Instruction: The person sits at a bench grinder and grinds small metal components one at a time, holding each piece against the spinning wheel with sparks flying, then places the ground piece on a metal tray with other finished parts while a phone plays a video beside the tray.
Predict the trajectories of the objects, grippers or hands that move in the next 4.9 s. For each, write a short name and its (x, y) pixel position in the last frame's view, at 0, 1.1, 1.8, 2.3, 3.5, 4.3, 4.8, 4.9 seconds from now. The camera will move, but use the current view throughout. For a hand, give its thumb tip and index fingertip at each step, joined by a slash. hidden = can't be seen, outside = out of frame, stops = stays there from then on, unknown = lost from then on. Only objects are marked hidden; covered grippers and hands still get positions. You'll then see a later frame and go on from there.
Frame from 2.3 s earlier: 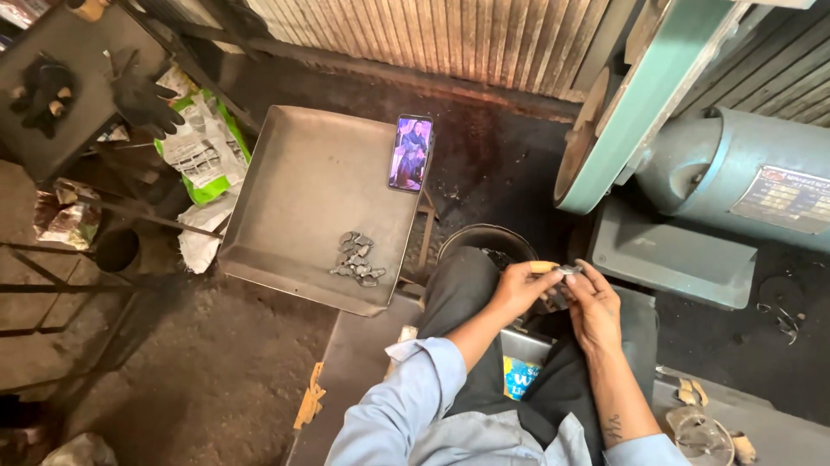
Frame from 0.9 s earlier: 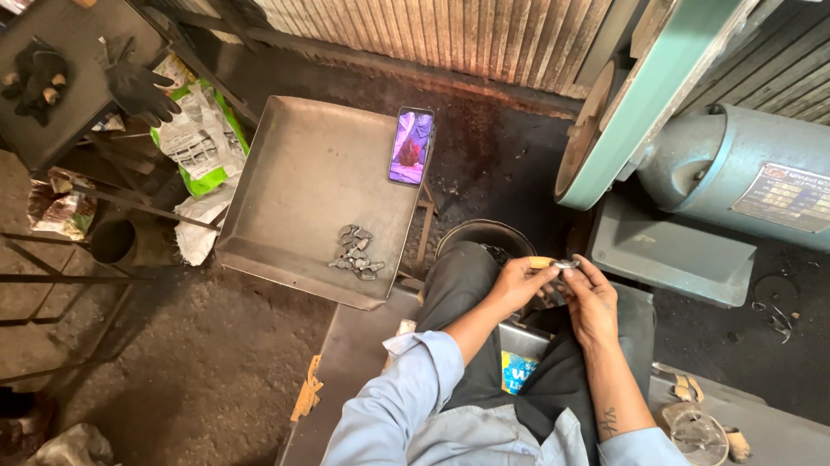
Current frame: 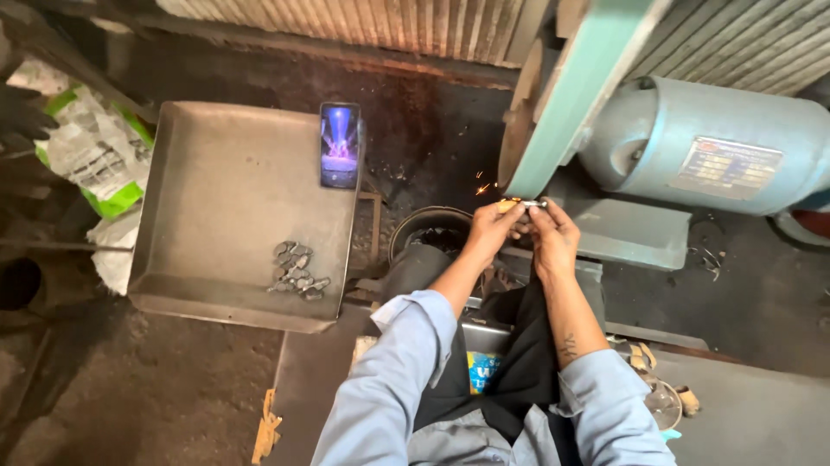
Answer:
small metal component: hidden hidden hidden (514, 265) (527, 236) (534, 201) hidden hidden
left hand: (524, 206)/(529, 206) (325, 259)/(322, 237) (330, 227)/(325, 217) (505, 256)/(509, 258) (517, 242)/(520, 238) (525, 203)/(531, 202) (443, 218)/(437, 201) (358, 232)/(362, 215)
right hand: (536, 209)/(540, 196) (479, 305)/(480, 278) (472, 308)/(473, 281) (525, 270)/(529, 249) (530, 246)/(535, 223) (534, 206)/(536, 190) (531, 243)/(539, 224) (521, 267)/(519, 243)

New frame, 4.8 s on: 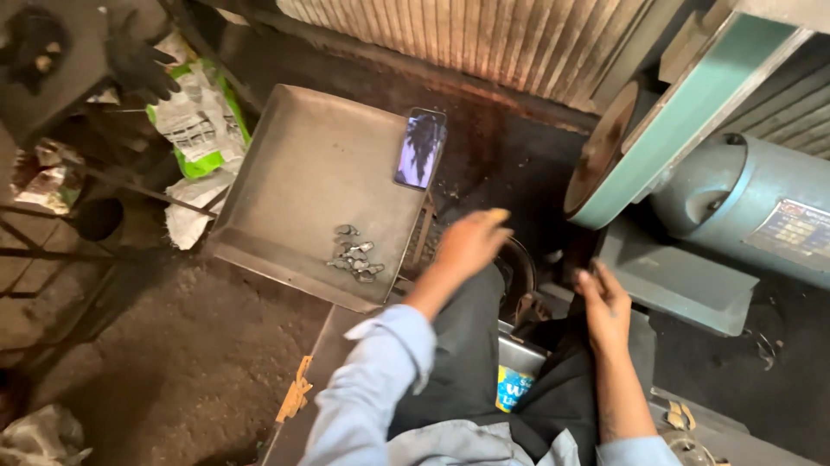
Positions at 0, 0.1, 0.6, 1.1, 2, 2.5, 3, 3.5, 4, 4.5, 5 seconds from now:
small metal component: hidden hidden hidden (561, 295) (579, 280) (590, 253) (592, 240) hidden hidden hidden hidden
small metal component: hidden hidden hidden hidden hidden hidden hidden hidden hidden (554, 295) (575, 282)
left hand: (502, 235)/(500, 218) (418, 232)/(425, 218) (393, 224)/(396, 212) (560, 291)/(559, 284) (566, 285)/(570, 279) (578, 256)/(582, 254) (583, 245)/(588, 243) (458, 229)/(450, 222) (374, 222)/(377, 213) (549, 287)/(551, 282) (560, 281)/(566, 276)
right hand: (582, 279)/(594, 263) (568, 300)/(569, 276) (512, 331)/(517, 305) (570, 299)/(573, 285) (588, 290)/(590, 273) (593, 263)/(601, 247) (595, 247)/(597, 234) (579, 288)/(585, 271) (506, 331)/(513, 301) (566, 295)/(570, 281) (575, 294)/(584, 273)

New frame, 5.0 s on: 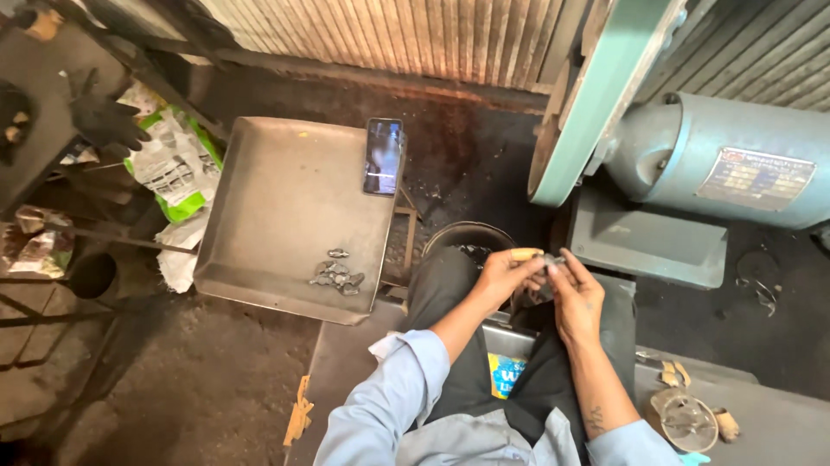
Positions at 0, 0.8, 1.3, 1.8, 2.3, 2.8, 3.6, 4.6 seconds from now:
small metal component: (551, 260) (563, 220) hidden hidden hidden hidden hidden hidden
small metal component: (337, 252) (337, 252) (337, 252) (415, 266) (522, 285) (545, 264) (560, 216) hidden
left hand: (536, 261)/(543, 255) (551, 224)/(558, 225) (470, 229)/(465, 212) (390, 240)/(392, 225) (528, 281)/(529, 249) (537, 270)/(539, 263) (552, 223)/(558, 224) (362, 270)/(367, 263)
right hand: (552, 271)/(559, 250) (565, 224)/(571, 208) (557, 260)/(569, 240) (490, 301)/(491, 278) (531, 294)/(534, 265) (557, 271)/(556, 256) (566, 226)/(567, 215) (497, 318)/(500, 289)

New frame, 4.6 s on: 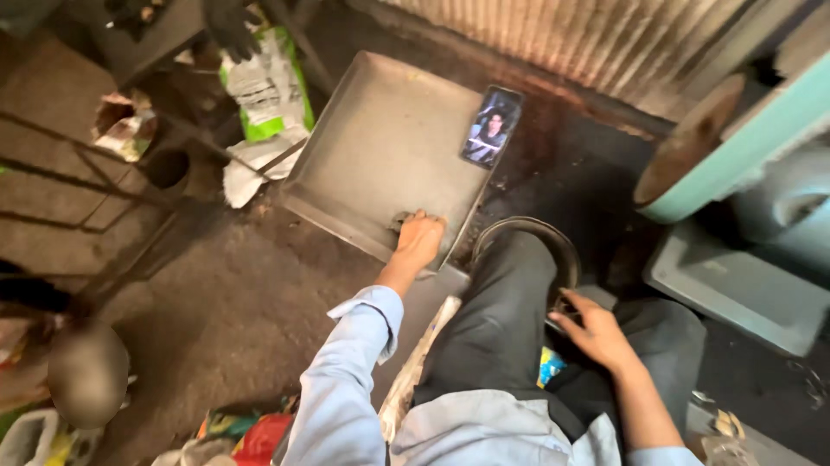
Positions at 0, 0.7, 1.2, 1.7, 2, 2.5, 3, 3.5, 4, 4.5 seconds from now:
small metal component: hidden (618, 296) (623, 289) (650, 243) (656, 244) (659, 242) hidden hidden hidden hidden
left hand: (433, 233)/(439, 228) (613, 290)/(613, 284) (608, 283)/(611, 284) (637, 245)/(641, 245) (641, 245)/(647, 246) (650, 242)/(657, 246) (426, 210)/(430, 207) (420, 223)/(426, 218) (420, 217)/(428, 211) (483, 149)/(463, 149)
right hand: (556, 318)/(566, 291) (629, 297)/(638, 279) (625, 299)/(637, 279) (656, 250)/(664, 238) (660, 248)/(666, 237) (664, 248)/(670, 237) (604, 298)/(611, 279) (559, 323)/(569, 295) (554, 318)/(563, 293) (549, 322)/(558, 298)

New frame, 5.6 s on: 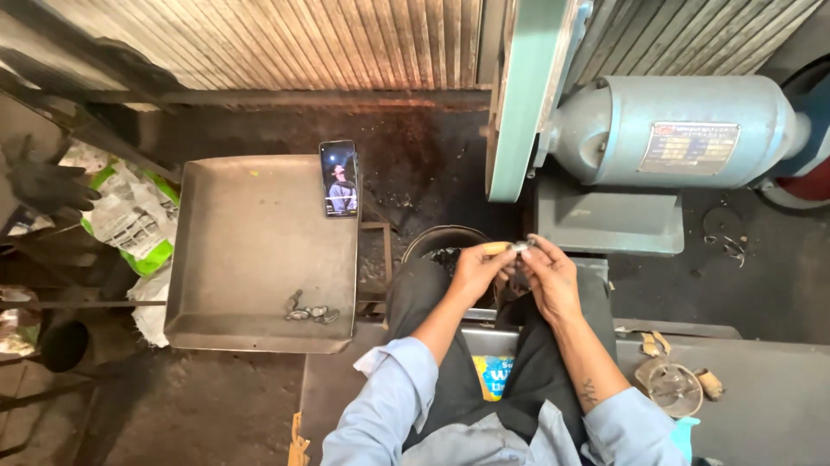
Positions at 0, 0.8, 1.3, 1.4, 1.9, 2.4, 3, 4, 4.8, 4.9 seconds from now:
small metal component: (520, 246) (526, 210) hidden hidden hidden hidden hidden hidden hidden hidden
small metal component: hidden hidden hidden hidden (508, 270) (521, 250) (527, 210) hidden hidden hidden
left hand: (511, 254)/(514, 249) (516, 214)/(523, 214) (308, 276)/(309, 272) (297, 287)/(299, 284) (502, 268)/(504, 250) (508, 258)/(511, 246) (517, 216)/(524, 214) (326, 301)/(328, 295) (516, 261)/(515, 248) (515, 261)/(516, 248)
right hand: (528, 255)/(530, 237) (529, 215)/(533, 204) (509, 275)/(509, 257) (491, 292)/(491, 269) (518, 270)/(516, 253) (531, 257)/(533, 238) (531, 213)/(538, 200) (485, 311)/(480, 285) (527, 263)/(529, 241) (530, 262)/(533, 243)

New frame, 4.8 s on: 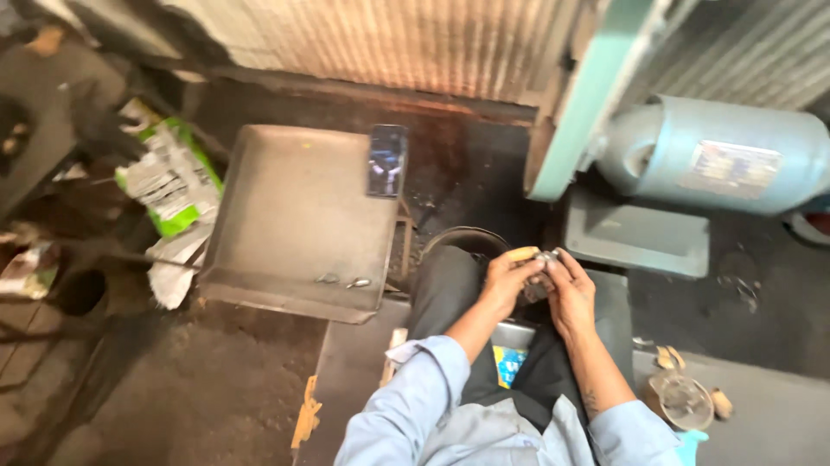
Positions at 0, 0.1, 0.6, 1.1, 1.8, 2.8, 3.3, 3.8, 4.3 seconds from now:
small metal component: (546, 256) (548, 256) (553, 216) (559, 216) hidden hidden hidden hidden hidden
small metal component: (359, 282) (359, 282) (359, 282) (359, 282) hidden (556, 239) (560, 213) (554, 222) hidden
left hand: (541, 263)/(541, 251) (540, 263)/(541, 252) (543, 221)/(549, 221) (554, 217)/(559, 216) (402, 263)/(396, 248) (542, 247)/(548, 244) (548, 223)/(553, 222) (539, 227)/(534, 215) (338, 270)/(342, 264)
right hand: (551, 266)/(555, 247) (554, 266)/(559, 249) (559, 220)/(564, 209) (565, 223)/(569, 213) (501, 306)/(500, 285) (558, 253)/(562, 235) (559, 222)/(564, 209) (564, 237)/(575, 223) (499, 308)/(499, 284)

